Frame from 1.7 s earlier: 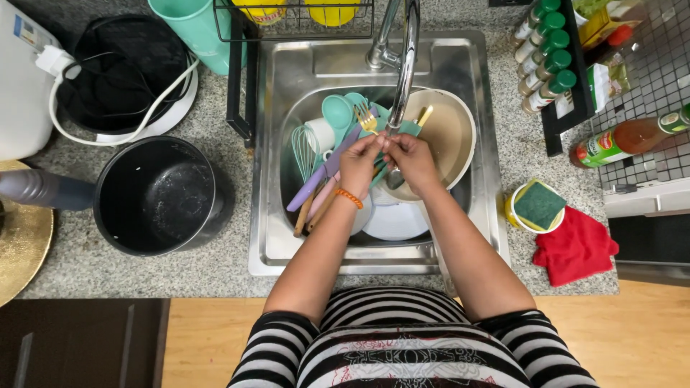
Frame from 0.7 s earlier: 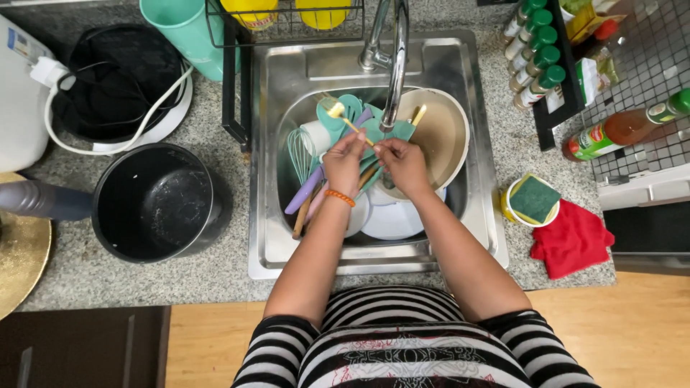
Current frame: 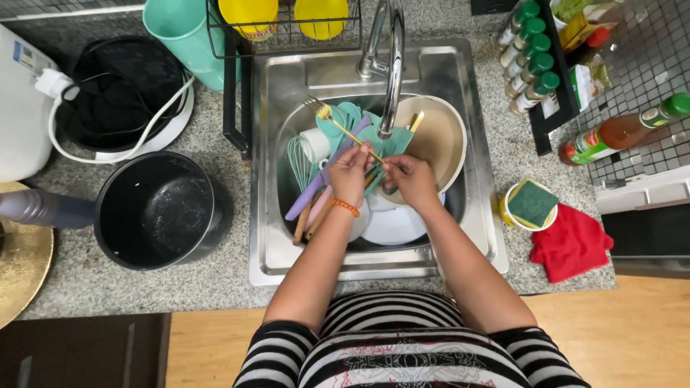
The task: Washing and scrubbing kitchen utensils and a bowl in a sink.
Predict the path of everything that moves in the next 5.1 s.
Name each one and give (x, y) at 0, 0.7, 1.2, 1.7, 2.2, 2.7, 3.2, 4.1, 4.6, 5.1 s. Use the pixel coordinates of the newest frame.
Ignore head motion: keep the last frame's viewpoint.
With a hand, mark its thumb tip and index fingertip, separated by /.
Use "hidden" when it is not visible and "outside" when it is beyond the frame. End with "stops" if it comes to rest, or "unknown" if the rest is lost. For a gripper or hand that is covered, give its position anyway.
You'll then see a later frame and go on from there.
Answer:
gold fork: (347, 133) (333, 141) (378, 156) (391, 186) (407, 198) (414, 196) (407, 195) (399, 181) (395, 186) (399, 178)
left hand: (364, 147)/(369, 144) (359, 147)/(361, 147) (387, 170)/(390, 167) (383, 159)/(386, 168) (396, 161)/(395, 154) (394, 154)/(396, 147) (391, 155)/(386, 154) (391, 153)/(393, 149) (372, 138)/(380, 152) (389, 154)/(393, 159)
right hand: (385, 165)/(382, 162) (380, 152)/(375, 150) (394, 178)/(388, 175) (401, 214)/(400, 215) (408, 194)/(398, 191) (413, 193)/(403, 190) (407, 194)/(397, 193) (402, 188)/(397, 181) (394, 190)/(391, 181) (402, 184)/(400, 175)

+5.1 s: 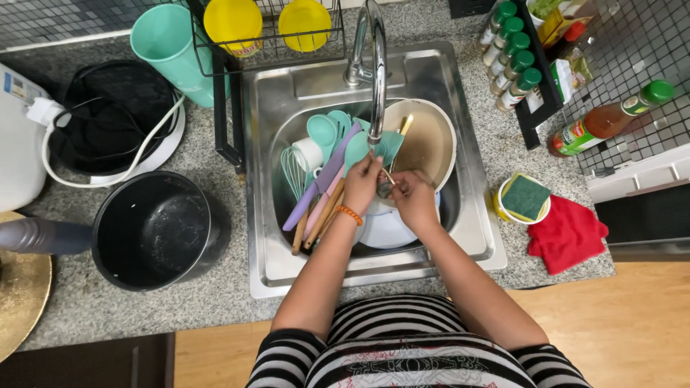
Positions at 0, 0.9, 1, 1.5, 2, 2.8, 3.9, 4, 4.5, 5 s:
gold fork: (392, 181) (384, 199) (385, 204) (373, 199) (369, 196) (369, 184) (366, 175) (365, 172) (370, 162) (379, 167)
left hand: (380, 158)/(385, 163) (373, 168)/(377, 174) (373, 164)/(376, 174) (365, 163)/(366, 174) (372, 167)/(371, 173) (375, 175)/(376, 174) (374, 172)/(380, 174) (374, 170)/(380, 171) (375, 159)/(376, 162) (381, 151)/(387, 160)
right hand: (395, 187)/(392, 178) (371, 155)/(363, 158) (372, 151)/(364, 158) (371, 156)/(363, 153) (375, 154)/(370, 150) (374, 156)/(371, 148) (368, 165)/(365, 162) (370, 163)/(367, 159) (377, 154)/(373, 150) (385, 154)/(379, 151)

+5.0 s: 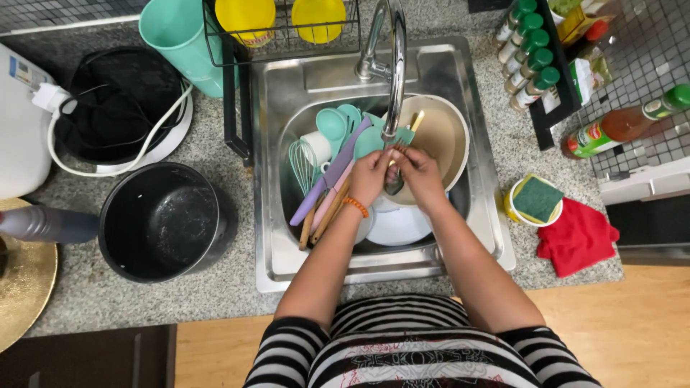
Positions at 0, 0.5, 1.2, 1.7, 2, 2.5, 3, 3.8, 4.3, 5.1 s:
gold fork: (388, 167) (387, 159) (410, 149) (408, 138) (418, 142) (434, 144) (416, 146) (382, 174) (377, 180) (374, 193)
left hand: (390, 151)/(396, 160) (392, 151)/(394, 157) (380, 168)/(381, 168) (376, 168)/(378, 171) (374, 168)/(380, 164) (384, 165)/(385, 167) (388, 166)/(390, 165) (373, 193)/(379, 195) (377, 185)/(379, 202) (376, 196)/(374, 212)
right hand: (396, 155)/(389, 151) (401, 144)/(395, 145) (444, 128)/(435, 135) (385, 161)/(380, 161) (388, 162)/(384, 159) (416, 152)/(409, 151) (396, 162)/(391, 162) (391, 149)/(384, 152) (380, 168)/(373, 172) (383, 161)/(383, 158)

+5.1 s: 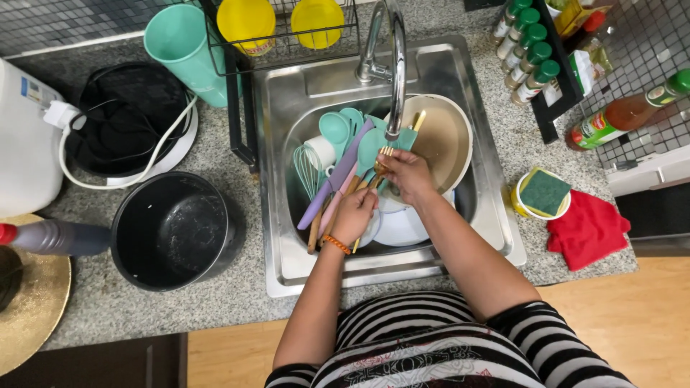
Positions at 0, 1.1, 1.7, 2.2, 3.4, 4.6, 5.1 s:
gold fork: (373, 189) (376, 184) (376, 171) (389, 154) (432, 156) (500, 115) (557, 42)
left hand: (376, 191)/(374, 208) (380, 182)/(387, 186) (378, 173)/(380, 169) (390, 157)/(391, 157) (387, 177)/(385, 174) (491, 119)/(493, 103) (512, 81)/(549, 38)
right hand: (381, 157)/(381, 154) (385, 157)/(383, 155) (387, 152)/(383, 144) (395, 147)/(387, 147) (466, 139)/(455, 135) (504, 112)/(507, 99) (558, 58)/(567, 43)

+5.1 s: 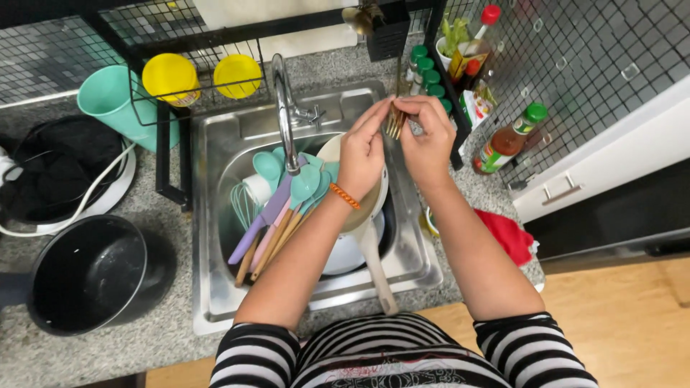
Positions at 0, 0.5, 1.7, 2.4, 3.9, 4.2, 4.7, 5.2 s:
gold fork: (397, 102) (398, 74) hidden hidden hidden hidden hidden hidden
left hand: (373, 134)/(390, 99) (375, 115)/(392, 79) (391, 78)/(394, 38) (385, 73)/(391, 52) (334, 247)/(335, 235) (325, 248)/(325, 234) (314, 232)/(322, 230) (300, 220)/(306, 207)
right hand: (402, 115)/(401, 104) (405, 96)/(403, 84) (410, 44)/(409, 25) (392, 44)/(392, 42) (331, 225)/(333, 220) (329, 232)/(324, 223) (324, 227)/(326, 224) (302, 219)/(299, 211)

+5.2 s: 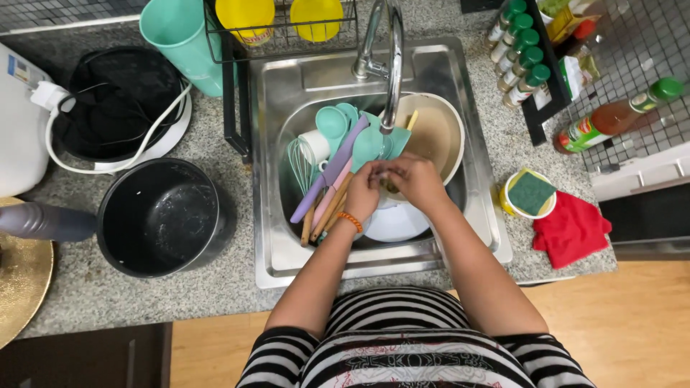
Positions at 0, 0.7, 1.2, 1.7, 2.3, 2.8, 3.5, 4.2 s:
green and yellow sponge: (530, 193) (530, 193) (523, 192) (528, 181) (558, 169) (419, 174) (373, 189) (393, 169)
silver fork: (383, 179) (430, 177) (481, 187) (505, 187) (487, 190) (400, 211) (364, 212) (348, 204)
left hand: (374, 178)/(382, 163) (429, 178)/(434, 160) (491, 184)/(482, 195) (526, 180)/(516, 188) (494, 171)/(505, 171) (407, 178)/(408, 181) (370, 207)/(366, 206) (342, 193)/(360, 210)
right hand: (387, 176)/(384, 167) (482, 167)/(488, 159) (520, 199)/(523, 176) (521, 185)/(532, 178) (556, 173)/(563, 152) (419, 174)/(421, 152) (376, 192)/(365, 179) (390, 167)/(392, 159)

